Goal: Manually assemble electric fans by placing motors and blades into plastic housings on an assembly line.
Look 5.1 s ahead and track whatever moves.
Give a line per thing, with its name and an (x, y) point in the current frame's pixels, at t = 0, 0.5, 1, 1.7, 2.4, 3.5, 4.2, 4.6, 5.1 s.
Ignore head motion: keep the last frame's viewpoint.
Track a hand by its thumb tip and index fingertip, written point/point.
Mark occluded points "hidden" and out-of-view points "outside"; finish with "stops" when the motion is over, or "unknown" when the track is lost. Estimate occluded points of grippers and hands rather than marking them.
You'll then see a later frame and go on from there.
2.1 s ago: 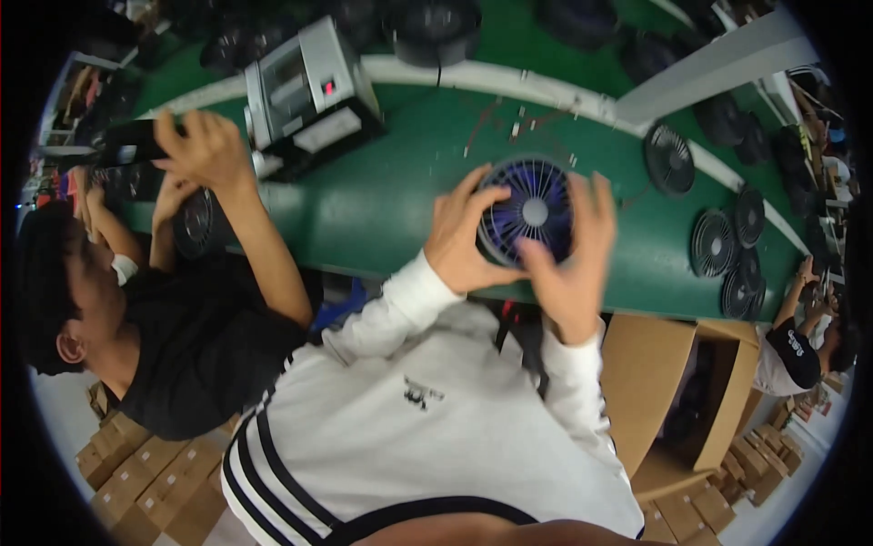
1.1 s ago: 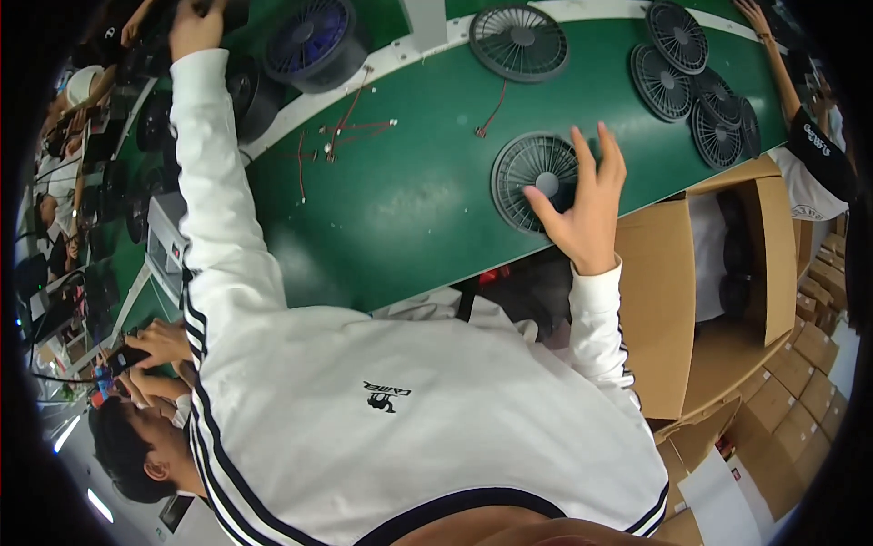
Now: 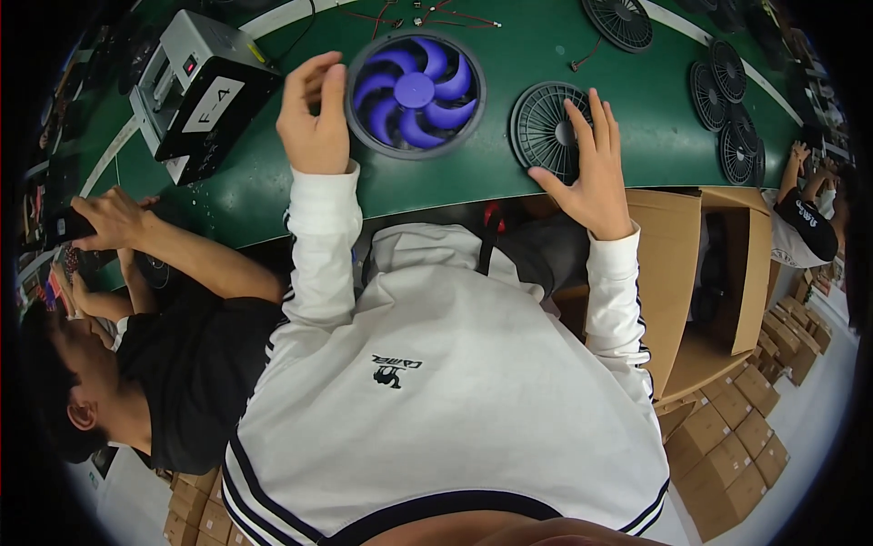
grey fan housing with purple blades: (415, 94) (397, 81) (405, 108) (405, 109) outside hidden hidden hidden hidden
round grey fan grille: (555, 132) (551, 121) (478, 110) (370, 105) outside hidden hidden hidden hidden
grey fan housing with purple blades: hidden hidden hidden hidden hidden (460, 108) (438, 111) (453, 116) (464, 125)
round grey fan grille: (707, 96) (707, 96) (707, 96) (707, 96) (703, 105) (589, 141) (562, 153) (573, 147) (587, 153)
left hand: (358, 94)/(343, 60) (329, 70)/(331, 49) (437, 178)/(313, 93) (448, 172)/(352, 76) outside (367, 83)/(400, 71) (384, 119)/(373, 67) (391, 168)/(402, 135) (432, 189)/(421, 143)
right hand: (563, 172)/(562, 113) (542, 163)/(572, 111) (502, 172)/(518, 59) (426, 171)/(381, 92) (694, 116)/(723, 119) (591, 162)/(614, 126) (575, 203)/(563, 136) (576, 183)/(580, 124) (563, 186)/(583, 135)

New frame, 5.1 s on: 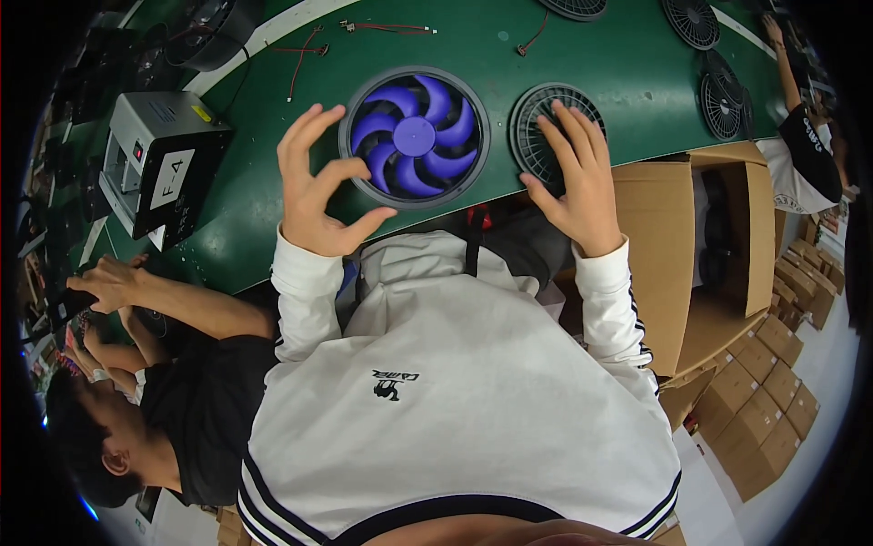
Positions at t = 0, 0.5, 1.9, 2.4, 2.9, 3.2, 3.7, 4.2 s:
round grey fan grille: (557, 135) (451, 112) hidden hidden hidden hidden hidden hidden
grey fan housing with purple blades: hidden hidden outside hidden (414, 116) (421, 114) (441, 111) (442, 118)
round grey fan grille: (719, 105) (719, 105) (660, 76) (614, 93) (573, 113) (578, 113) (568, 109) (453, 110)
left hand: (395, 208)/(373, 165) (466, 192)/(361, 91) outside unknown
right hand: (536, 175)/(548, 117) (463, 166)/(492, 58) (637, 81)/(668, 77) (610, 109)/(639, 90) (548, 143)/(583, 88) (551, 144)/(585, 84) (516, 145)/(577, 80) (423, 142)/(452, 63)

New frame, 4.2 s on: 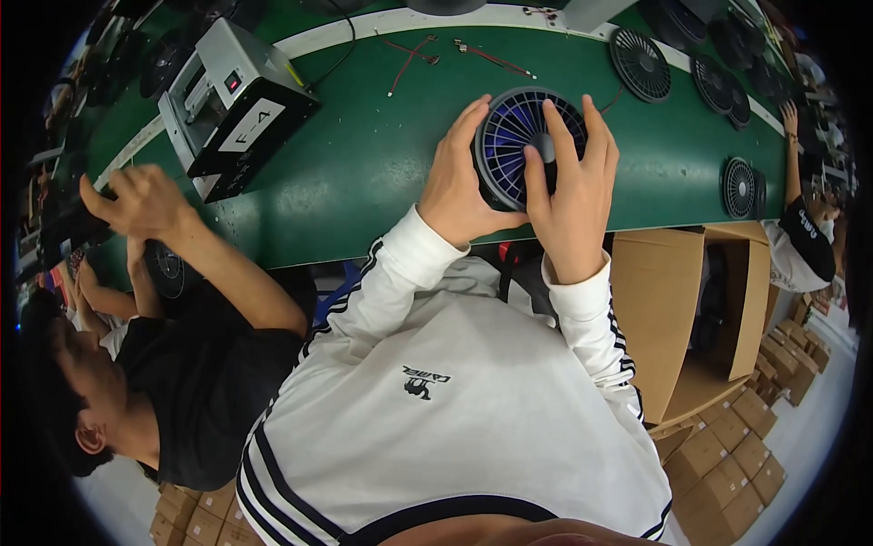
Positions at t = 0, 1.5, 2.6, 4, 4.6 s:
grey fan housing with red wire: hidden (696, 6) (762, 258) hidden hidden
pair of grey fan housings: hidden outside (672, 245) hidden hidden
left hand: (532, 210)/(482, 106) outside (707, 207)/(714, 205) outside outside
right hand: (504, 168)/(551, 108) outside (753, 301)/(749, 306) (662, 74)/(667, 59) (698, 98)/(707, 93)

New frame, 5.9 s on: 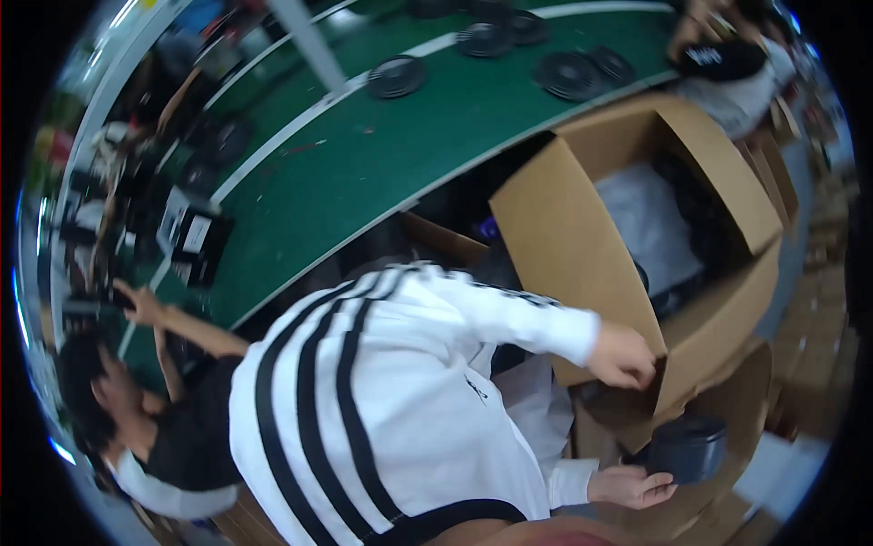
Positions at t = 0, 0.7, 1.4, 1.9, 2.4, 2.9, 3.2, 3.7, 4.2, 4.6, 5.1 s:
grey fan housing with purple blades: hidden (248, 135) (327, 176) (329, 200) (304, 196) (303, 201) (308, 195) (284, 93) hidden hidden hidden
round grey fan grille: (397, 76) (397, 76) (407, 147) (391, 162) (294, 191) (295, 197) (302, 191) (280, 87) hidden hidden hidden
grey fan housing with purple blades: hidden hidden hidden hidden hidden hidden hidden (224, 149) (279, 171) (309, 201) (316, 206)
round grey fan grille: hidden (477, 39) (477, 39) (477, 39) (477, 39) (477, 39) (477, 39) (480, 72) (409, 170) (402, 186) (321, 202)
left hand: (636, 380)/(638, 378) (268, 138)/(263, 131) (265, 194)/(265, 187) (300, 224)/(280, 196) (344, 232)/(284, 186) (344, 238)/(289, 186) (340, 232)/(293, 186) (270, 121)/(242, 117) (240, 200)/(240, 187) (282, 219)/(269, 205) (338, 235)/(273, 203)
right hand: (671, 474)/(680, 469) (421, 18)/(421, 23) (431, 166)/(430, 122) (420, 198)/(410, 146) (331, 228)/(300, 183) (322, 236)/(298, 193) (320, 213)/(307, 170) (469, 91)/(469, 69) (403, 193)/(395, 149) (388, 219)/(375, 161) (308, 239)/(285, 182)

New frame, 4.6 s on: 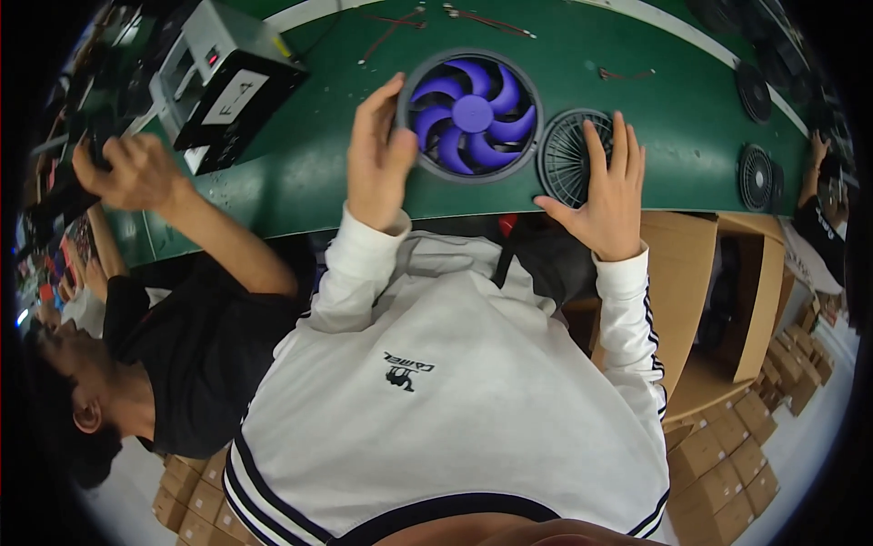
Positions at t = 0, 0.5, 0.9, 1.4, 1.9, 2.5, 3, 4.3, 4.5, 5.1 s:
grey fan housing with purple blades: (471, 116) (471, 123) (478, 116) outside outside hidden hidden hidden hidden hidden
round grey fan grille: (580, 160) (478, 118) (481, 111) outside outside hidden hidden hidden hidden hidden
grey fan housing with purple blades: hidden hidden hidden outside outside (471, 119) (427, 116) hidden hidden hidden
round grey fan grille: (754, 177) (754, 177) (754, 177) (754, 177) (617, 134) (607, 142) (462, 111) hidden hidden hidden
round grey fan grille: hidden hidden hidden hidden (764, 180) (764, 180) (764, 180) (764, 180) (764, 180) (637, 131)
left hand: (426, 135)/(391, 81) (492, 190)/(405, 85) (490, 170)/(414, 85) (473, 37)/outside outside (380, 100)/(400, 83) (484, 179)/(385, 84) outside outside outside
right hand: (551, 194)/(587, 125) (456, 185)/(461, 76) (437, 159)/(443, 74) (725, 124)/(756, 133) (595, 166)/(618, 138) (581, 173)/(621, 113) (472, 173)/(468, 63) (588, 240)/(606, 214) (700, 173)/(729, 159) (615, 161)/(639, 129)

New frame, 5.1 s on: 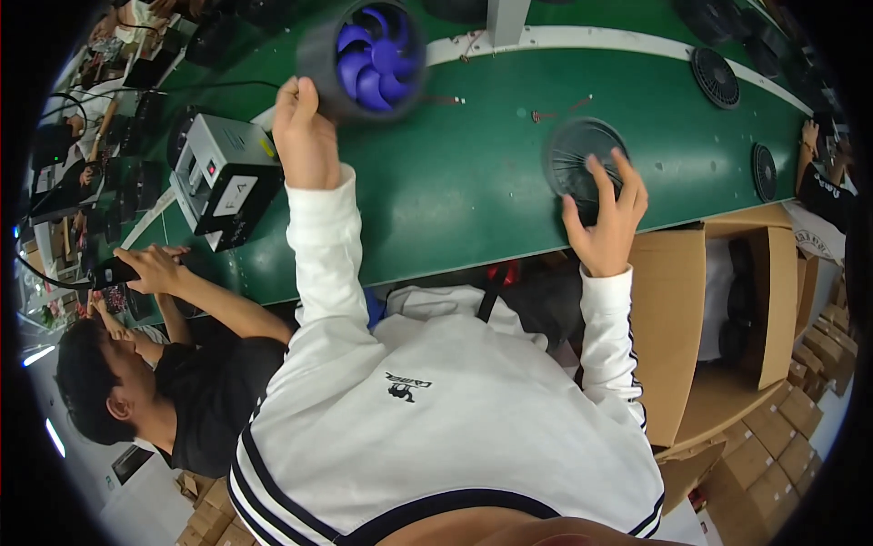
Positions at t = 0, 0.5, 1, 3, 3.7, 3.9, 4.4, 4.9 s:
grey fan housing with purple blades: (364, 61) (417, 167) (413, 178) outside outside outside hidden hidden
round grey fan grille: (588, 164) (550, 168) (547, 157) outside outside outside hidden hidden
grey fan housing with purple blades: hidden hidden hidden (205, 103) (227, 89) (279, 36) (425, 176) (403, 177)
round grey fan grille: (715, 76) (715, 76) (715, 76) (715, 76) (725, 94) (705, 110) (559, 177) (513, 162)
left hand: (298, 84)/(313, 68) (349, 187)/(358, 156) (372, 213)/(347, 162) (370, 10)/outside (265, 60)/(246, 59) (268, 55)/(259, 45) (362, 167)/(374, 142) (428, 206)/(364, 143)
right hand: (573, 199)/(590, 161) (540, 196)/(569, 142) (525, 221)/(551, 161) (725, 147)/(751, 133) (711, 109)/(728, 92) (683, 124)/(697, 108) (560, 198)/(583, 149) (539, 188)/(568, 117)

